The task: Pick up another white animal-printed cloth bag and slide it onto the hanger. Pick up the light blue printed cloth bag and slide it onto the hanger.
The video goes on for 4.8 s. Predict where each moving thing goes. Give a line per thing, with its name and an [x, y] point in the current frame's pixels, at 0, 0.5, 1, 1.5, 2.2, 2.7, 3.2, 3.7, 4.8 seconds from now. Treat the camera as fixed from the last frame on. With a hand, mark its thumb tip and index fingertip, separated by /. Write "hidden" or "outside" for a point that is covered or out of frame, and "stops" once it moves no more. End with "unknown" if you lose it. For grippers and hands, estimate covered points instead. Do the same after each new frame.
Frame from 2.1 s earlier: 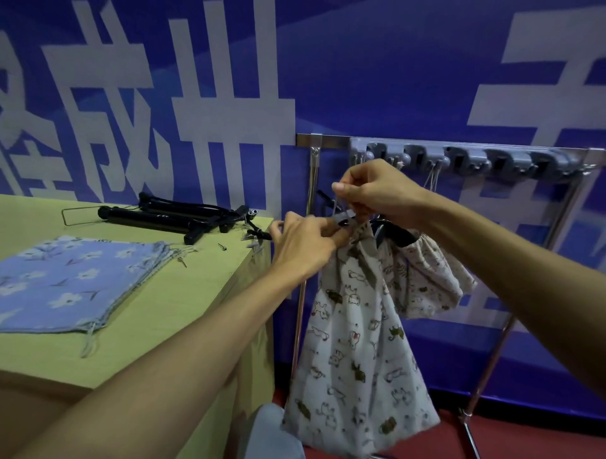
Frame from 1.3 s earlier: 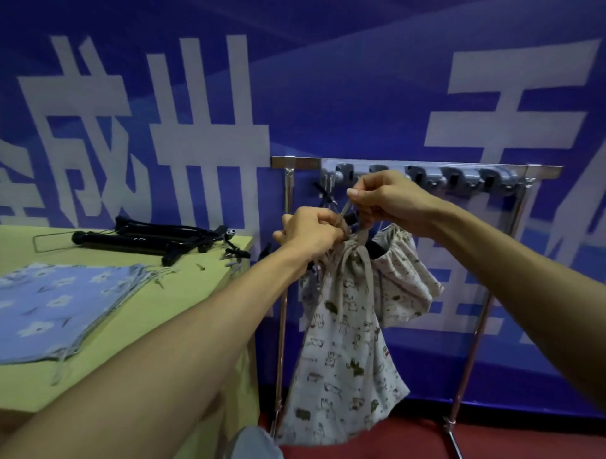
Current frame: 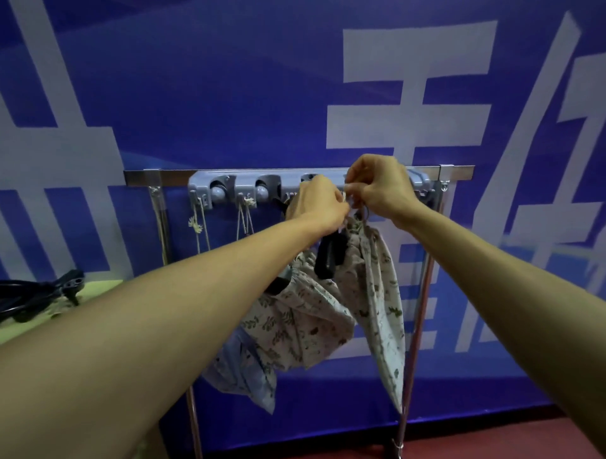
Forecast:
white animal-printed cloth bag: [377, 293] [375, 302] [349, 331] stops
black hand pump: [330, 254] [350, 248] stops
left hand: [338, 206]/[339, 223] [334, 201]/[327, 203] [309, 210]/[323, 215] [67, 242]/[83, 230] outside outside outside outside outside
right hand: [347, 187]/[348, 182] [340, 191]/[343, 188] [368, 193]/[351, 185] [145, 230]/[129, 228] outside outside outside outside outside/[50, 205]

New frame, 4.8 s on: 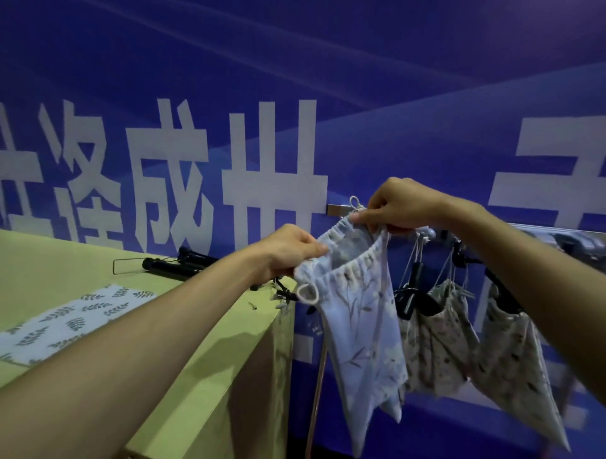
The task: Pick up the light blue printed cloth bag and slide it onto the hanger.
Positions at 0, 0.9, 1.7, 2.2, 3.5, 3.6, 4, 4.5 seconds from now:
light blue floral cloth bag: [360, 322] [247, 347] [229, 338] [234, 338] [325, 333] [322, 333] [298, 343] [275, 352]
black hand pump: [170, 270] [170, 270] [184, 272] [189, 243] [353, 264] [351, 260] [362, 280] [361, 307]
left hand: [326, 247]/[322, 261] [219, 301]/[219, 315] [223, 303]/[221, 317] [220, 305]/[222, 315] [309, 262]/[321, 259] [307, 269]/[319, 267] [272, 271]/[279, 273] [261, 272]/[267, 272]
right hand: [347, 216]/[378, 231] [250, 277]/[258, 281] [210, 283]/[219, 274] [207, 253]/[215, 245] [318, 266]/[327, 283] [320, 276]/[330, 281] [362, 311]/[361, 296] [380, 334]/[377, 320]

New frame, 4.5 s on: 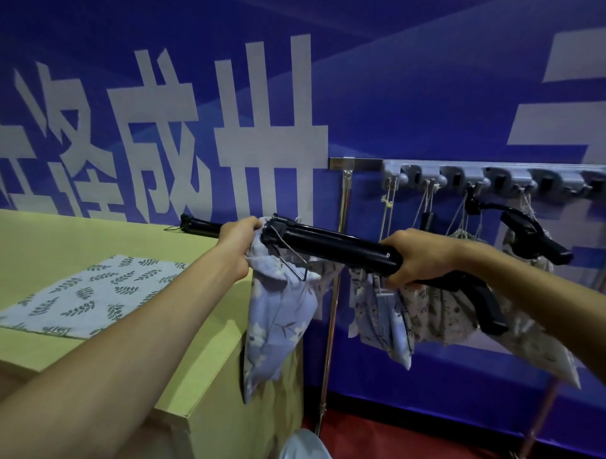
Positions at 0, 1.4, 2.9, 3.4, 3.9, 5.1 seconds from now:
light blue floral cloth bag: [279, 308] [368, 333] [334, 333] [318, 329] [307, 322] [309, 343]
black hand pump: [365, 256] [375, 234] [297, 231] [291, 247] [286, 252] [288, 258]
left hand: [261, 230]/[267, 229] [371, 235]/[373, 228] [316, 233]/[315, 237] [305, 249]/[302, 249] [297, 258]/[291, 262] [304, 265]/[295, 269]
right hand: [388, 285]/[384, 272] [355, 223]/[347, 209] [307, 255]/[314, 248] [332, 252]/[349, 265] [348, 235]/[355, 248] [320, 264]/[339, 254]

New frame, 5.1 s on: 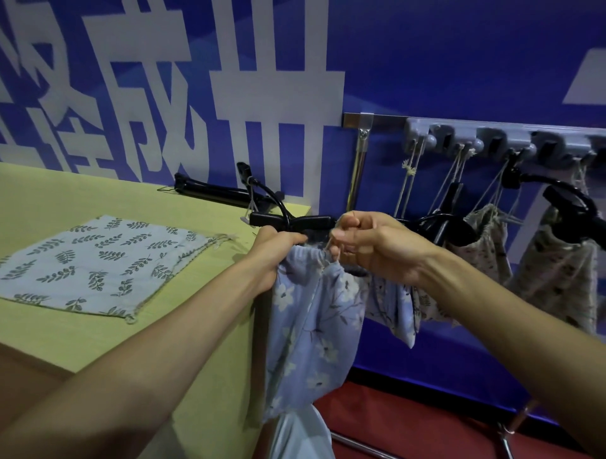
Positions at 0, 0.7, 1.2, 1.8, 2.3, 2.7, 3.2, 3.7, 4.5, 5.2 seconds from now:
light blue floral cloth bag: [312, 326] [364, 340] [385, 328] [444, 340] [463, 349] [440, 353] [449, 355] [542, 378] [586, 321] [535, 332]
black hand pump: [292, 229] [309, 261] [323, 259] [433, 246] [522, 293] [551, 285] [548, 269] outside outside outside
left hand: [310, 237]/[299, 241] [321, 224]/[321, 208] [383, 252]/[374, 249] [481, 212]/[481, 199] [505, 234]/[527, 245] [515, 220]/[542, 238] [522, 212]/[529, 227] outside outside outside
right hand: [330, 239]/[354, 228] [324, 203]/[326, 209] [387, 158]/[404, 172] [478, 157]/[485, 177] [545, 202]/[548, 217] [547, 220]/[551, 239] [564, 232]/[569, 250] outside outside outside

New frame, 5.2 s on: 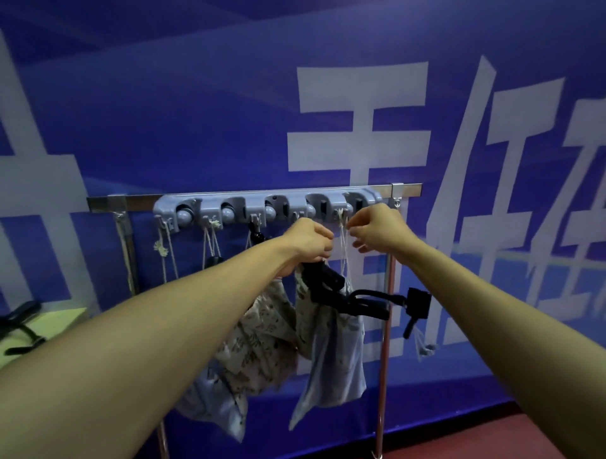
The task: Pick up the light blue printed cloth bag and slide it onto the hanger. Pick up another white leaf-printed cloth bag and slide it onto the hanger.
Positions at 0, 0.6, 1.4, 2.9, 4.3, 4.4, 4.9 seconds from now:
left hand: [328, 248]/[333, 240] [28, 289]/[42, 273] outside outside outside outside outside
right hand: [355, 229]/[346, 229] [116, 273]/[115, 277] outside outside outside outside outside

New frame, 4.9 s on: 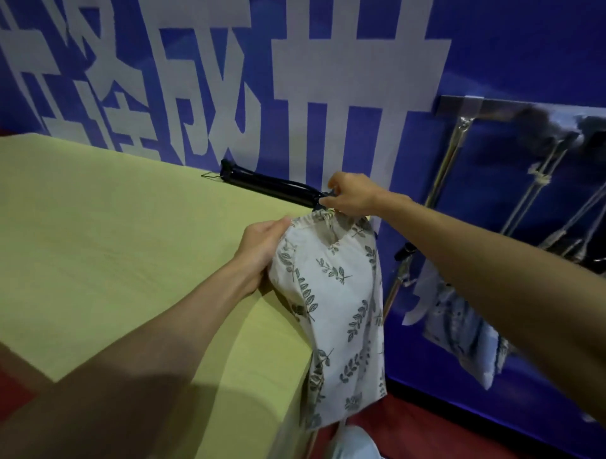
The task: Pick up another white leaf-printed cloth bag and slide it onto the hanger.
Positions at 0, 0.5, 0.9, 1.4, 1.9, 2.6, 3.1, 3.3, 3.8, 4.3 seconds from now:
white leaf-printed cloth bag: [336, 308] [334, 297] [332, 297] [336, 274] [398, 290] [436, 313] [480, 333] [523, 340] [447, 342] [425, 342]
black hand pump: [275, 186] [269, 185] [270, 182] [289, 34] [604, 108] outside outside outside [487, 159] [418, 174]
left hand: [293, 218]/[300, 232] [287, 214]/[294, 238] [285, 215]/[292, 237] [286, 180]/[303, 191] [387, 105]/[389, 130] [446, 126]/[426, 176] [566, 112]/[537, 160] [579, 173]/[577, 157] [454, 223]/[460, 202] [431, 202]/[417, 194]
right hand: [320, 198]/[331, 189] [296, 202]/[306, 186] [298, 192]/[298, 180] [346, 97]/[344, 62] [490, 91]/[513, 81] outside/[578, 202] outside/[571, 114] [584, 109]/[577, 97] [574, 168]/[517, 162] [435, 271]/[442, 274]

